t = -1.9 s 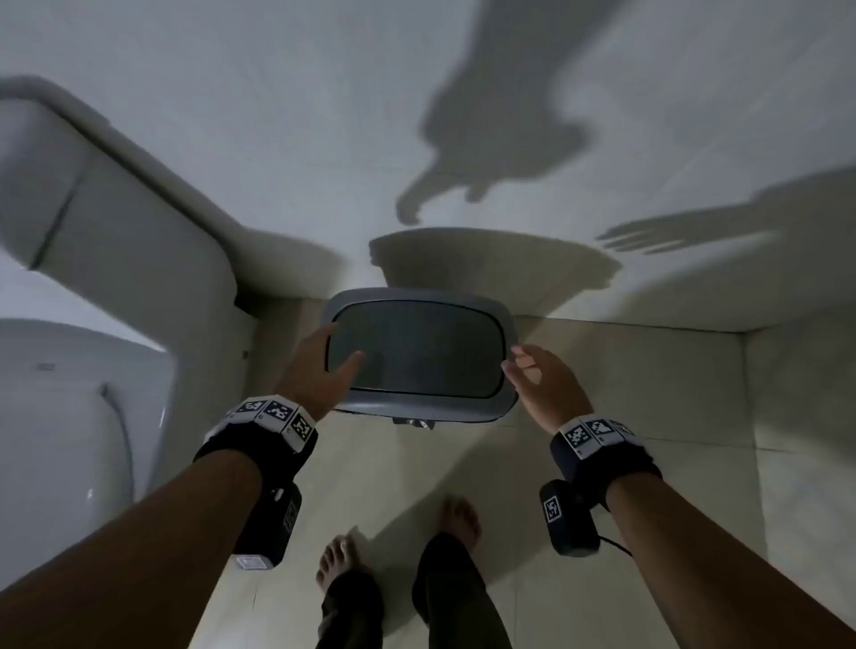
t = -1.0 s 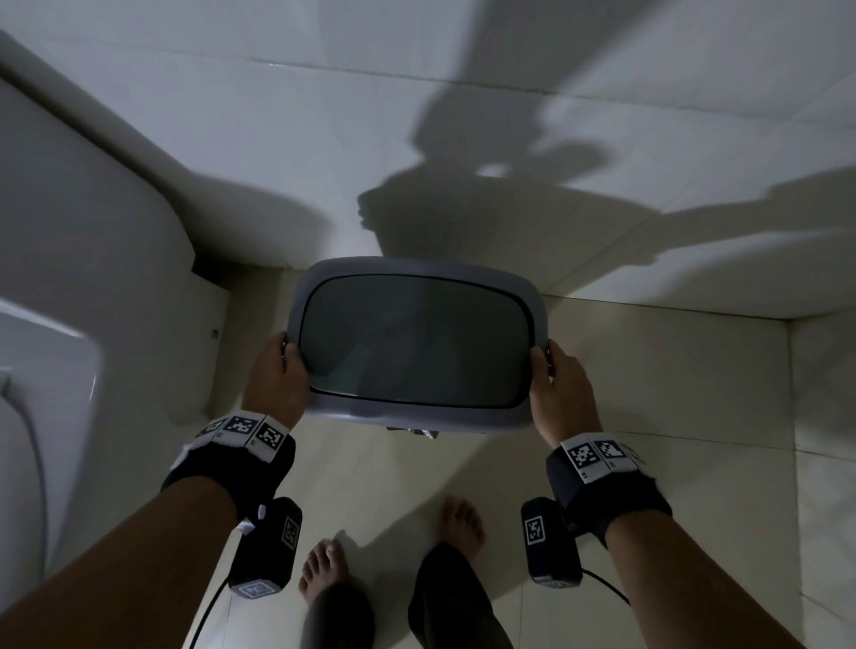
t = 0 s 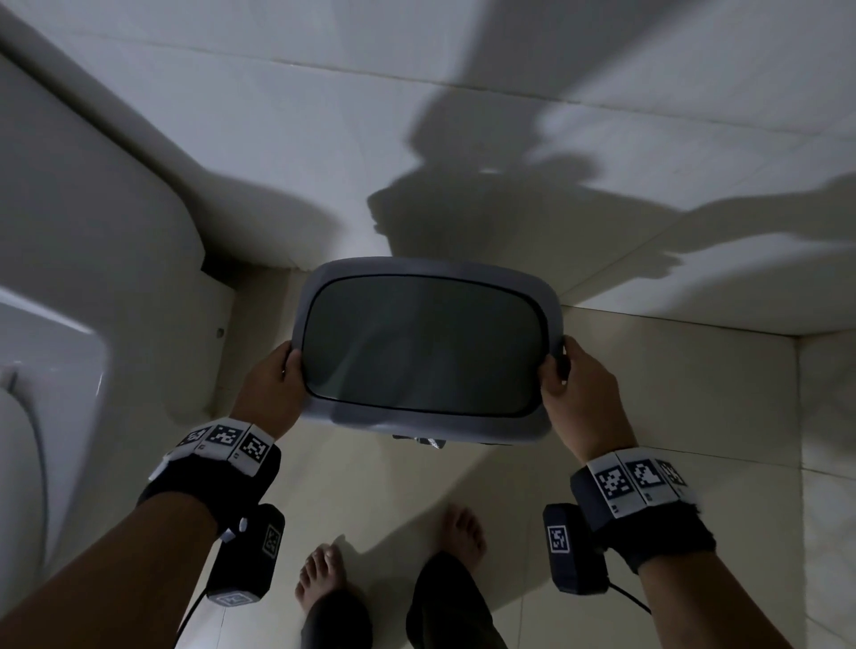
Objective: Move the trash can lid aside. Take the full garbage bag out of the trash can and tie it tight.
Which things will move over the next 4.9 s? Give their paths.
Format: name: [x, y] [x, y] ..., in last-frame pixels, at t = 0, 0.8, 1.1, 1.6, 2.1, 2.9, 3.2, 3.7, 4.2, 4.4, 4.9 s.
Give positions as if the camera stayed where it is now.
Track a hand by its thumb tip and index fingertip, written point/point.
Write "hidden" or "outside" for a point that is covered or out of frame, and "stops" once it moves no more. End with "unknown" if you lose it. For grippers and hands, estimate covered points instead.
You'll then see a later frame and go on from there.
gray and green trash can lid: [427, 348] [421, 343] [445, 384] [607, 569] [669, 527] [583, 456] [558, 457] stops
left hand: [298, 347]/[308, 364] [295, 348]/[280, 320] [315, 394]/[302, 345] [493, 590]/[462, 492] [636, 551]/[587, 485] [571, 482]/[533, 438] [585, 488]/[555, 453] [622, 516]/[564, 460] [351, 411]/[329, 382] [350, 374]/[317, 346] [294, 337]/[306, 349]
right hand: [550, 357]/[547, 361] [536, 363]/[547, 331] [576, 432]/[587, 381] outside/[803, 621] [782, 595]/[790, 556] [644, 491]/[658, 471] [680, 500]/[685, 475] [737, 534]/[703, 487] [545, 407]/[544, 387] [537, 385]/[545, 378] [559, 360]/[551, 353]

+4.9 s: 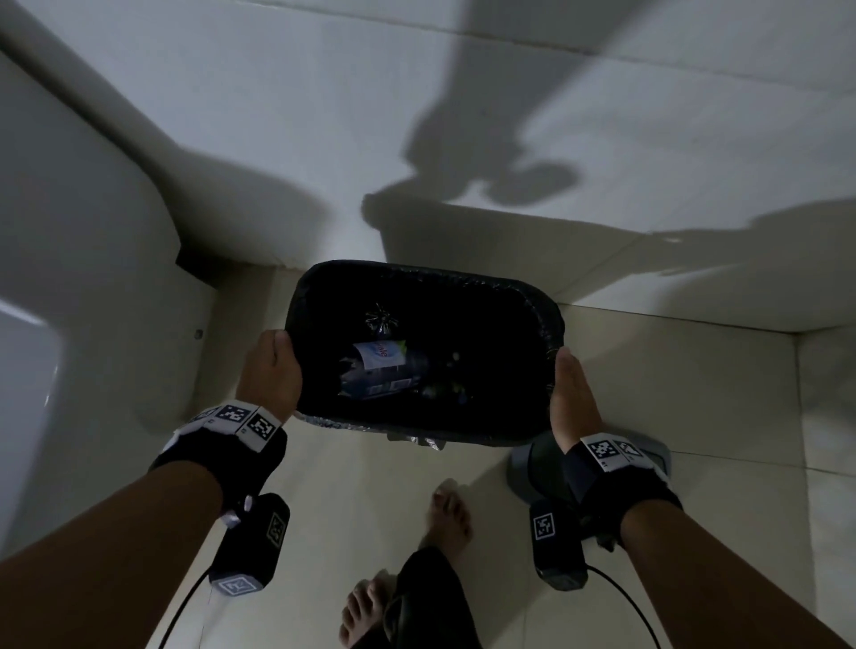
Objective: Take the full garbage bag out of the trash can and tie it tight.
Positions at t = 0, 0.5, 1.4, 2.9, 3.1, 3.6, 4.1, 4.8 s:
left hand: [277, 330]/[290, 345] [277, 336]/[271, 341] [285, 368]/[278, 372] [346, 332]/[338, 331] [380, 312]/[364, 333] [417, 314]/[414, 325] [436, 326]/[422, 319] [416, 334]/[411, 351]
right hand: [566, 353]/[556, 346] [569, 365]/[579, 350] [557, 383]/[557, 378] [533, 331]/[527, 327] [507, 304]/[508, 315] [465, 322]/[452, 299] [444, 317]/[431, 323] [413, 322]/[405, 308]

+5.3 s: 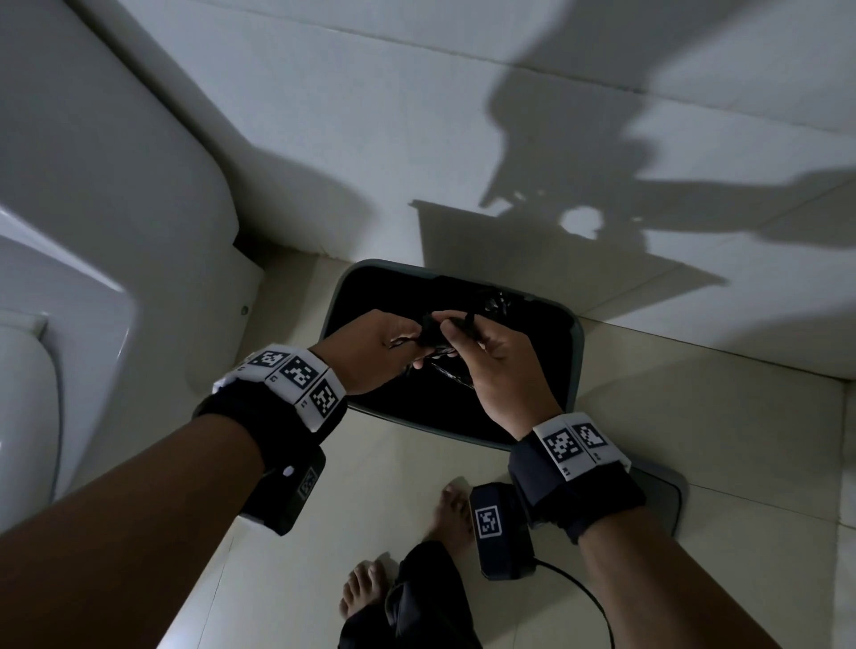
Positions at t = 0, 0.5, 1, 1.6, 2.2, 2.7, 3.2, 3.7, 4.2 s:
full black garbage bag: [441, 364] [437, 366] [422, 361] [441, 354] [442, 360] [437, 360] [446, 356] [440, 356] [437, 359]
left hand: [428, 339]/[423, 360] [407, 336]/[419, 346] [410, 319]/[427, 317] [373, 309]/[374, 317] [390, 316]/[381, 309] [393, 357]/[414, 351] [432, 321]/[425, 327] [368, 309]/[358, 319] [367, 304]/[363, 306]
right hand: [447, 327]/[433, 318] [428, 361]/[435, 356] [424, 342]/[418, 351] [493, 352]/[481, 349] [480, 373]/[479, 357] [448, 360]/[459, 352] [469, 337]/[480, 342] [527, 375]/[537, 388] [520, 368]/[532, 375]

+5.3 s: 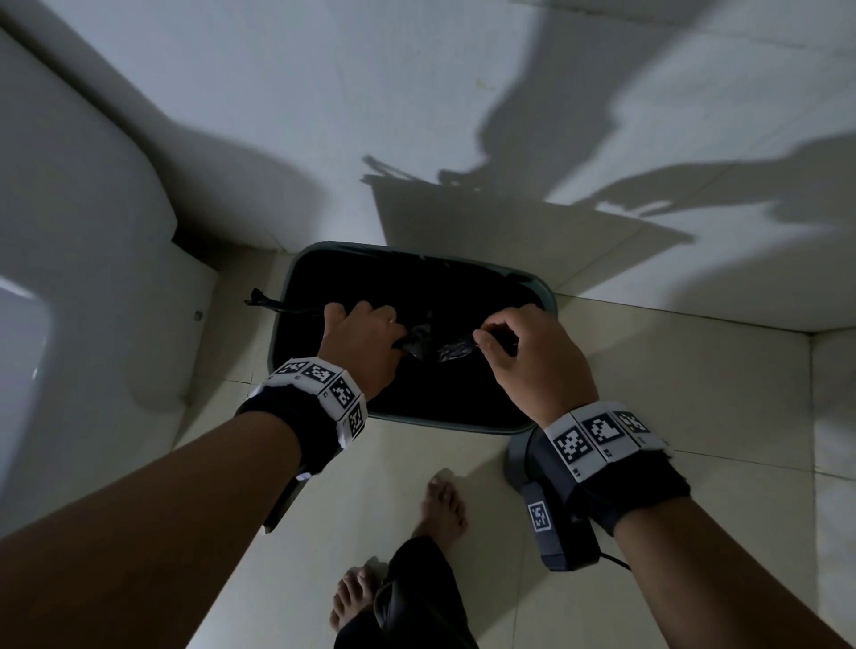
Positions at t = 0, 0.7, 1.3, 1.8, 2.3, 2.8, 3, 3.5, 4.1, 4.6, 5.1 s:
full black garbage bag: [428, 351] [407, 344] hidden hidden hidden hidden hidden hidden hidden outside outside
left hand: [404, 342]/[406, 339] [364, 286]/[383, 274] unknown
right hand: [481, 333]/[485, 328] [428, 328]/[440, 295] unknown

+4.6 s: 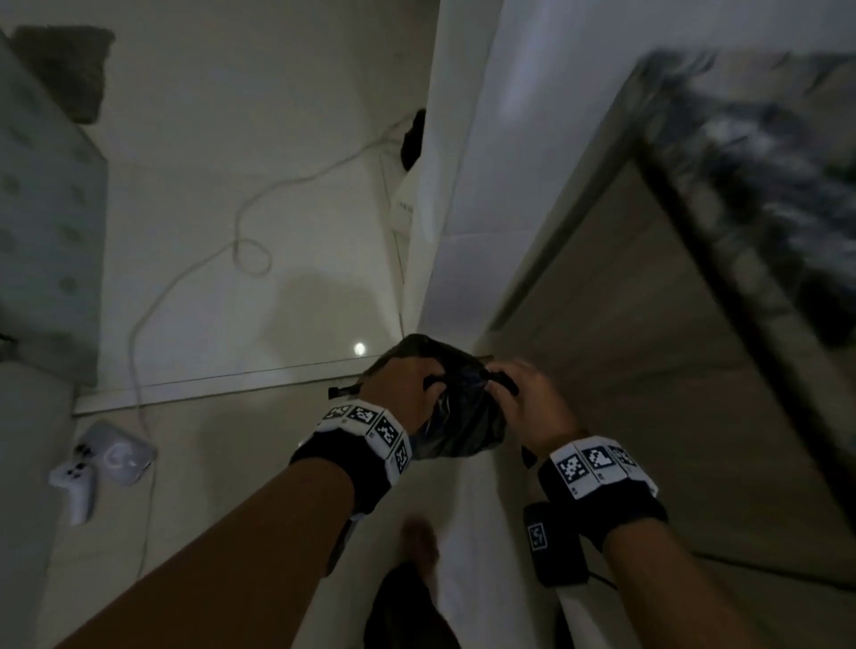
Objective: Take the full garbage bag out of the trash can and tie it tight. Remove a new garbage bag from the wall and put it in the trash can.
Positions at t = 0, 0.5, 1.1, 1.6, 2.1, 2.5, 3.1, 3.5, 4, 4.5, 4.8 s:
full black garbage bag: [452, 401] [449, 390] [432, 385] [432, 390] [453, 422] [453, 422] [453, 422] [453, 422] hidden hidden hidden
left hand: [443, 382]/[445, 373] [439, 372]/[437, 368] [418, 379]/[413, 371] [420, 381]/[416, 373] [426, 360]/[420, 345] [518, 325]/[502, 280] unknown
right hand: [493, 383]/[484, 372] [468, 365]/[463, 360] [445, 361]/[442, 354] [444, 372]/[445, 360] [464, 347]/[462, 338] [616, 291]/[599, 260] unknown

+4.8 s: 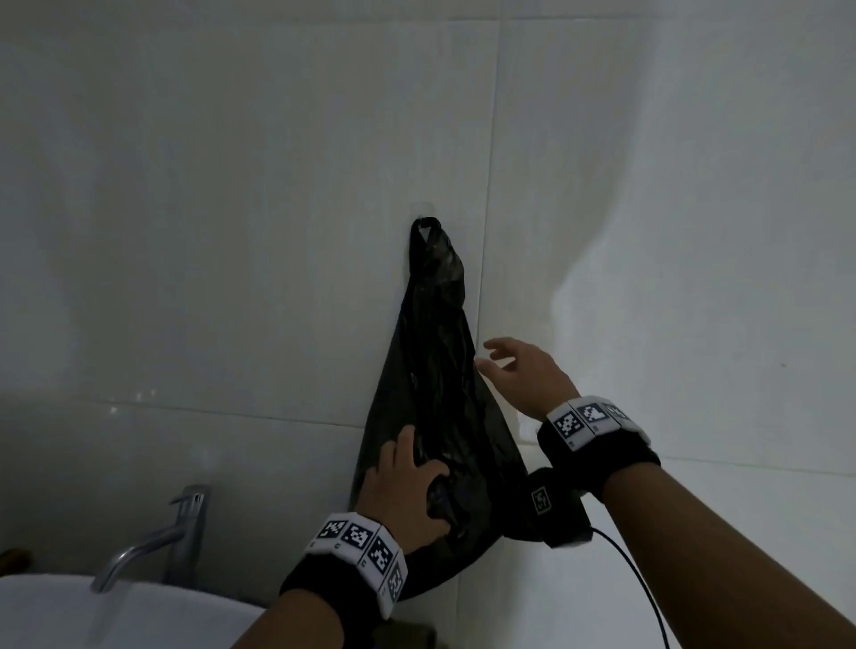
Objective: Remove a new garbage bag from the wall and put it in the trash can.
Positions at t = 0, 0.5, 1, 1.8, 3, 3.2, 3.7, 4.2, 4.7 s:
empty black garbage bag: [439, 415] [426, 426] [436, 405] [566, 478] outside outside outside outside outside
left hand: [451, 519]/[447, 468] [384, 426]/[387, 427] [366, 366]/[374, 374] [466, 395]/[481, 392] outside outside outside outside outside
right hand: [476, 358]/[482, 343] [438, 322]/[448, 310] [458, 264]/[453, 266] [643, 306]/[634, 307] outside outside outside outside outside

